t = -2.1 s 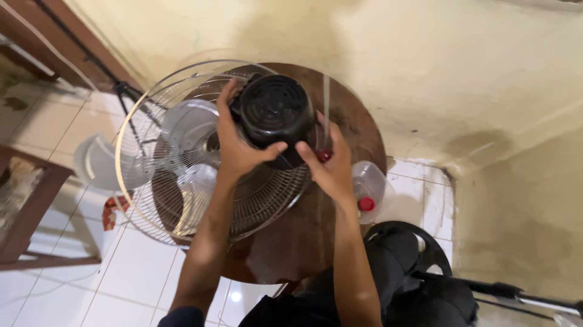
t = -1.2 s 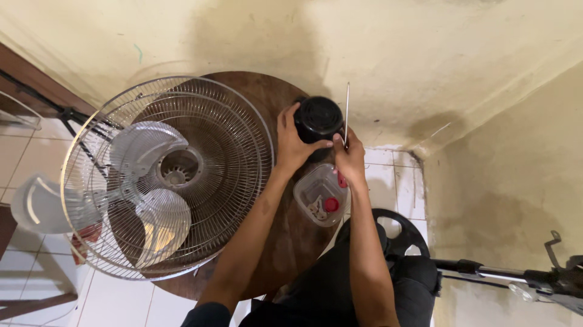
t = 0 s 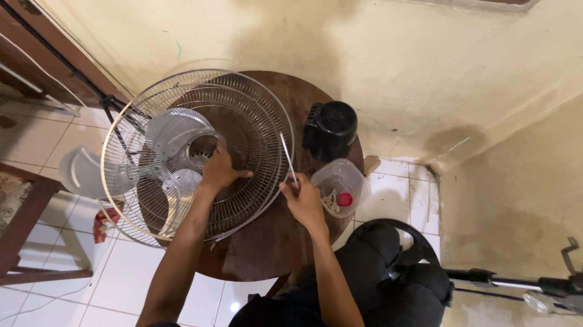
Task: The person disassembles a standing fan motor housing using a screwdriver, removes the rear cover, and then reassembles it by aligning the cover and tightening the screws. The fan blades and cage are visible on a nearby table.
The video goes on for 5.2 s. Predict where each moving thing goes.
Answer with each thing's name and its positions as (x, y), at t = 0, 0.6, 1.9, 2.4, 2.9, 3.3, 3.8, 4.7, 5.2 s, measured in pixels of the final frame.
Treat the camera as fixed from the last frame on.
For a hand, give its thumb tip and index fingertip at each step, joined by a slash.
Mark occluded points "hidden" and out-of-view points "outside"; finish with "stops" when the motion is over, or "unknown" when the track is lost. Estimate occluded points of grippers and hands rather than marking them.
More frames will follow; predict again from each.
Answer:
black plastic motor cover: (330, 129) (330, 129) (330, 129) (330, 129) (330, 129) (330, 125) (333, 126) (411, 137) (371, 159)
red-handled screwdriver: (291, 169) (309, 164) (323, 168) (317, 175) (377, 167) (372, 156) (377, 149) (416, 178) (387, 205)
wire fan grille with open centre ring: (200, 153) (206, 150) (212, 156) (216, 162) stops
left hand: (252, 177)/(217, 142) (258, 169)/(229, 145) (267, 173)/(233, 155) (263, 178)/(235, 162) (316, 175)/(301, 138) (352, 136)/(313, 103) (348, 135)/(309, 93) (413, 144)/(377, 91) (367, 160)/(321, 117)
right hand: (279, 182)/(289, 172) (292, 179)/(298, 171) (307, 179)/(307, 176) (303, 181)/(304, 182) (360, 173)/(361, 170) (359, 163)/(361, 158) (367, 167)/(370, 160) (403, 177)/(409, 170) (369, 200)/(376, 203)

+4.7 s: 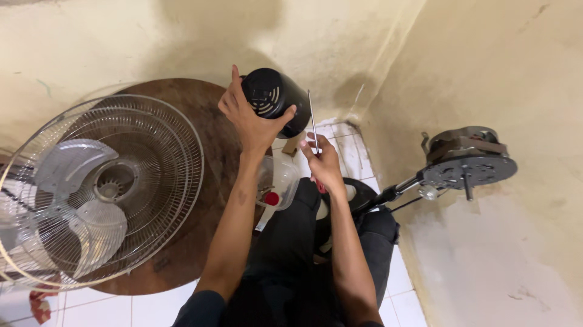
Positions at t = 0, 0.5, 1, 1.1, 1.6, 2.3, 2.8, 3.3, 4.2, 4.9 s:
black plastic motor cover: (275, 102) (255, 134) (241, 141) (239, 143) (322, 142) (410, 170) (392, 127) (415, 112) (397, 114) (413, 122)
red-handled screwdriver: (315, 139) (306, 172) (293, 176) (295, 176) (365, 165) (449, 207) (442, 209) (475, 184) (483, 195) (484, 220)
fan motor on black stand: (466, 159) (466, 159) (466, 159) (466, 159) (466, 159) (466, 159) (466, 159) (459, 171) (461, 172) (473, 170)
left hand: (293, 109)/(235, 70) (263, 137)/(204, 111) (246, 151)/(189, 126) (244, 151)/(189, 128) (281, 127)/(280, 108) (361, 166)/(341, 116) (372, 175)/(336, 91) (412, 143)/(365, 83) (402, 146)/(342, 99) (404, 146)/(372, 96)
right hand: (302, 142)/(309, 135) (288, 174)/(298, 175) (281, 177)/(284, 178) (283, 175)/(288, 172) (342, 169)/(351, 151) (412, 205)/(417, 201) (418, 194)/(412, 181) (431, 178)/(501, 181) (463, 197)/(467, 173) (454, 198)/(455, 194)

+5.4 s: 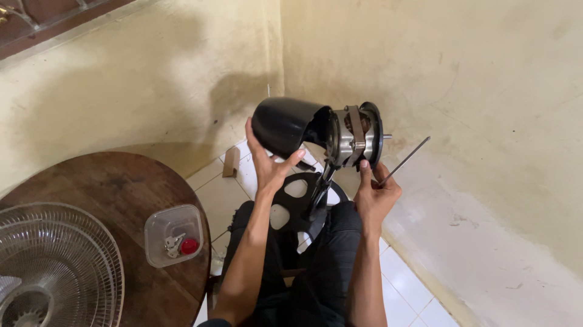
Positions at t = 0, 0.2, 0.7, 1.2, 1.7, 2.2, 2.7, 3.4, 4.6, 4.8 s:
black plastic motor cover: (289, 126) (283, 136) (258, 141) (265, 144) (300, 158) (277, 157) (309, 147) (317, 139) (348, 156) (353, 156)
red-handled screwdriver: (394, 171) (395, 167) (405, 188) (310, 181) (363, 179) (388, 191) (364, 193) (393, 186) (369, 199) (372, 188)
fan motor on black stand: (354, 136) (353, 136) (364, 138) (364, 138) (364, 138) (364, 138) (364, 138) (364, 138) (354, 115) (348, 117)
left hand: (303, 152)/(250, 119) (298, 160)/(242, 129) (281, 162)/(215, 143) (294, 177)/(219, 158) (253, 167)/(274, 129) (241, 172)/(256, 132) (276, 160)/(282, 126) (283, 133)/(293, 116) (365, 203)/(309, 134) (335, 178)/(306, 136)
right hand: (365, 160)/(365, 158) (365, 160)/(364, 159) (373, 170)/(382, 171) (290, 186)/(289, 173) (334, 183)/(331, 189) (364, 178)/(364, 177) (341, 187)/(357, 176) (363, 170)/(386, 161) (327, 213)/(388, 172) (328, 193)/(400, 168)

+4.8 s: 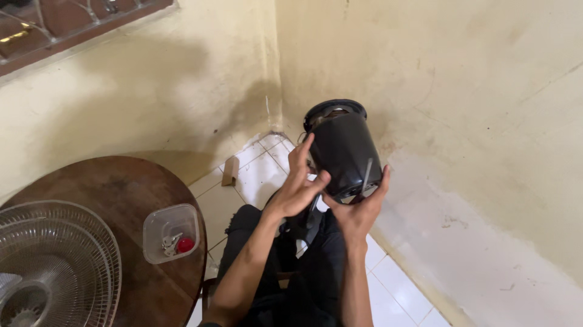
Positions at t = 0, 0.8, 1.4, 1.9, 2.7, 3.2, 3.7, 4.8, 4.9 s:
black plastic motor cover: (345, 155) (366, 181) (370, 207) (361, 214) (352, 196) (365, 192) stops
red-handled screwdriver: (363, 185) (400, 213) (415, 230) (413, 223) (390, 209) (403, 210) (406, 207) stops
fan motor on black stand: (334, 114) (335, 129) (327, 141) (327, 150) (332, 136) stops
left hand: (327, 175)/(302, 137) (309, 171)/(307, 162) (295, 188)/(297, 189) (289, 153)/(304, 155) (342, 184)/(342, 165) (333, 184)/(323, 195) (318, 198)/(320, 188) (312, 204)/(313, 196) (312, 204)/(314, 195)
right hand: (322, 191)/(389, 166) (343, 217)/(410, 186) (355, 245)/(411, 201) (360, 256)/(394, 206) (350, 237)/(359, 211) (369, 232)/(364, 216) (376, 233)/(365, 217) (374, 231)/(369, 214) (372, 230)/(370, 214)

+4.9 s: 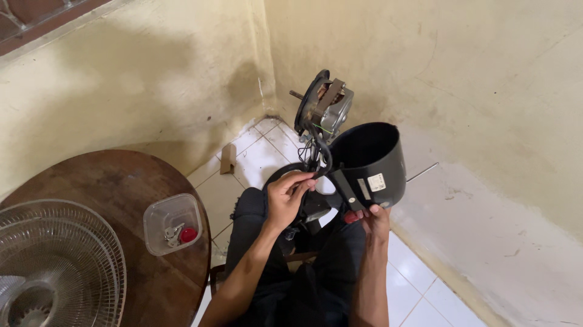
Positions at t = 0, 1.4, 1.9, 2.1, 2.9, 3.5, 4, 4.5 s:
black plastic motor cover: (367, 167) (358, 170) (364, 169) (364, 167) (366, 160) (367, 157) (366, 154) (368, 148)
red-handled screwdriver: (410, 180) (402, 181) (408, 195) (406, 194) (405, 186) (409, 181) (410, 179) (413, 173)
left hand: (312, 183)/(313, 174) (335, 168)/(337, 161) (331, 164)/(334, 147) (319, 146)/(304, 112) (297, 157)/(315, 119) (326, 146)/(326, 117) (333, 139)/(356, 120) (327, 136)/(342, 125)
right hand: (374, 205)/(370, 189) (361, 211)/(363, 191) (364, 208)/(384, 178) (362, 202)/(385, 180) (363, 192)/(380, 176) (364, 192)/(391, 164) (361, 193)/(397, 151) (362, 187)/(404, 142)

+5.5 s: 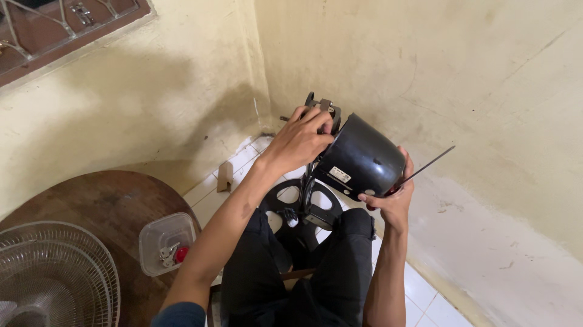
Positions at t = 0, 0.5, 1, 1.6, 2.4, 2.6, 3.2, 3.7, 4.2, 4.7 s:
black plastic motor cover: (362, 159) (359, 154) (357, 148) (349, 144) (343, 144) (342, 145) (347, 145) (361, 152) (360, 151) (356, 150)
red-handled screwdriver: (410, 177) (411, 171) (411, 163) (400, 155) (397, 162) (397, 162) (400, 166) (412, 166) stops
fan motor on black stand: (322, 116) (321, 117) (314, 122) (312, 120) (309, 121) (308, 121) (314, 123) (327, 129) stops
left hand: (325, 146)/(328, 145) (327, 141)/(335, 134) (315, 152)/(295, 99) (311, 142)/(301, 107) (292, 140)/(300, 109) (290, 140)/(299, 110) (290, 156)/(295, 154) (301, 161)/(310, 162) (302, 160)/(312, 156) (301, 158)/(309, 154)
right hand: (360, 196)/(399, 148) (358, 190)/(399, 141) (358, 186)/(397, 135) (352, 181)/(388, 128) (344, 184)/(385, 133) (343, 183)/(384, 133) (348, 185)/(389, 135) (365, 187)/(397, 136) stops

